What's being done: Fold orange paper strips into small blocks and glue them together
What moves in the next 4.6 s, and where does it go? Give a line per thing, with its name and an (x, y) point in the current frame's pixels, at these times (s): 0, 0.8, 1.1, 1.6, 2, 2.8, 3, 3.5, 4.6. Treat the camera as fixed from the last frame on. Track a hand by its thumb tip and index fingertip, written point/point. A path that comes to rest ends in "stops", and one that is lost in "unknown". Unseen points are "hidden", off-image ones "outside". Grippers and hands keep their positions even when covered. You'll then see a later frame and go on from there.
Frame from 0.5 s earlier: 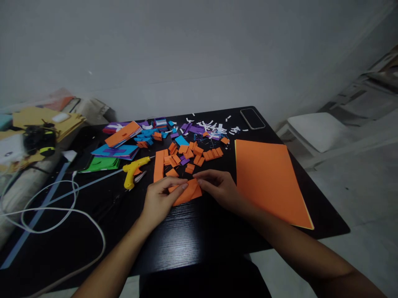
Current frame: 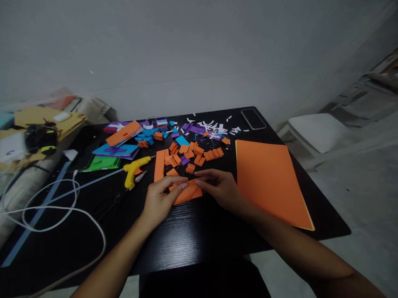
folded orange paper: (187, 191) (186, 191) (187, 191) (191, 184) (191, 191) (191, 193) (189, 197) (196, 205) (188, 194)
left hand: (186, 184)/(187, 180) (185, 184)/(187, 182) (187, 185)/(188, 183) (192, 193)/(187, 185) (189, 194)/(192, 192) (188, 197)/(192, 186) (189, 196)/(195, 184) (185, 199)/(191, 197) (197, 207)/(194, 203)
right hand: (195, 183)/(193, 175) (195, 181)/(194, 185) (196, 183)/(195, 187) (199, 177)/(194, 170) (196, 186)/(198, 181) (195, 190)/(192, 184) (194, 195)/(192, 188) (192, 201)/(193, 195) (193, 205)/(189, 204)

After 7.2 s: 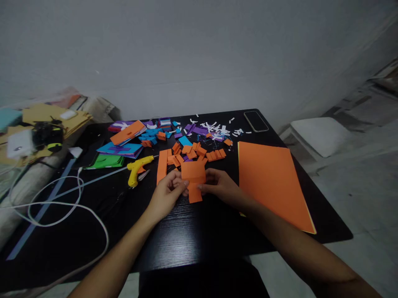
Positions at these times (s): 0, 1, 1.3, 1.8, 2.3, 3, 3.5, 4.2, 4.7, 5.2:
folded orange paper: (194, 178) (191, 179) (193, 178) (194, 174) (195, 181) (194, 192) (191, 193) (194, 187) (201, 198) (200, 197)
left hand: (191, 181)/(188, 181) (195, 186)/(188, 175) (194, 185)/(187, 177) (188, 178)/(188, 171) (193, 186)/(193, 183) (183, 178)/(187, 177) (189, 179)/(188, 186) (180, 175)/(181, 172) (191, 184)/(190, 184) (192, 189)/(192, 190)
right hand: (196, 189)/(197, 179) (198, 176)/(198, 175) (195, 188)/(198, 177) (196, 184)/(198, 179) (198, 185)/(200, 183) (196, 184)/(200, 187) (199, 179)/(198, 185) (195, 187)/(199, 177) (195, 192)/(198, 182) (196, 194)/(198, 182)

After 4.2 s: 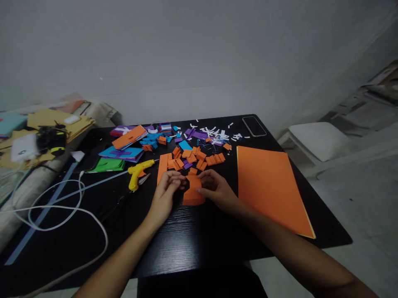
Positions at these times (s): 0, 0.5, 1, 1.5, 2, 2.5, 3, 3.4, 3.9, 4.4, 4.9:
folded orange paper: (193, 190) (200, 202) (199, 200) (198, 197) (195, 197) (202, 193) (187, 182) (186, 185) (186, 186) (188, 188) (189, 189)
left hand: (180, 178)/(181, 175) (191, 188)/(189, 188) (192, 193)/(192, 194) (191, 190)/(192, 188) (187, 190)/(191, 190) (196, 196)/(195, 191) (196, 191)/(194, 191) (196, 187)/(196, 191) (191, 184)/(188, 186) (193, 184)/(188, 187) (188, 180)/(184, 178)

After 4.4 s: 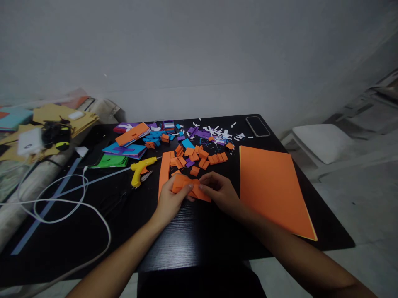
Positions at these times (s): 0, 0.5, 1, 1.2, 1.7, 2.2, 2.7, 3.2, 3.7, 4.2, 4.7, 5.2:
folded orange paper: (190, 186) (191, 187) (192, 189) (192, 192) (196, 183) (196, 184) (196, 184) (192, 184) (193, 185) (195, 181) (190, 178) (182, 181)
left hand: (195, 183)/(190, 185) (190, 179)/(186, 176) (192, 180)/(187, 180) (191, 180)/(187, 180) (187, 180)/(188, 178) (198, 187)/(193, 193) (201, 187)/(194, 193) (198, 186)/(193, 192) (199, 187)/(193, 193) (196, 185)/(193, 187) (193, 182)/(187, 182) (185, 187)/(184, 182)
right hand: (199, 187)/(199, 183) (202, 185)/(196, 184) (198, 188)/(198, 187) (196, 192)/(198, 185) (200, 187)/(202, 184) (197, 189)/(202, 184) (197, 190)/(201, 184) (198, 187)/(198, 188) (195, 189)/(197, 193) (197, 186)/(198, 189) (195, 197)/(199, 184) (196, 194)/(199, 182)

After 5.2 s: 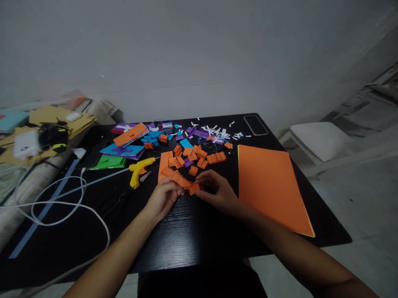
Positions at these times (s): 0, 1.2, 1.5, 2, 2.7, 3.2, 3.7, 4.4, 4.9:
folded orange paper: (181, 180) (184, 175) (187, 177) (185, 177) (186, 180) (186, 181) (190, 178) (189, 180) (187, 181)
left hand: (183, 186)/(183, 182) (187, 177)/(184, 181) (186, 176)/(183, 183) (189, 179)/(190, 181) (193, 185)/(191, 183) (196, 188)/(192, 184) (195, 186)/(188, 180) (196, 189)/(192, 189) (196, 186)/(191, 190)
right hand: (194, 193)/(197, 182) (197, 185)/(194, 177) (197, 185)/(195, 180) (195, 187)/(194, 186) (199, 182)/(198, 181) (199, 182)/(197, 181) (196, 186)/(196, 178) (194, 187)/(196, 182) (191, 194)/(193, 186)

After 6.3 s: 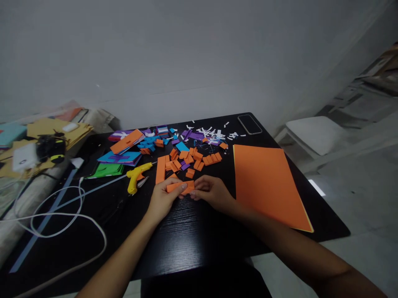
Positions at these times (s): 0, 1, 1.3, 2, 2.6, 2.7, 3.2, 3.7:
folded orange paper: (182, 188) (182, 189) (186, 193) (189, 196) stops
left hand: (188, 184)/(185, 188) (191, 188)/(187, 186) (194, 194)/(187, 188) (191, 188)/(188, 192) stops
right hand: (189, 194)/(194, 188) (190, 195)/(194, 189) (192, 188)/(194, 181) stops

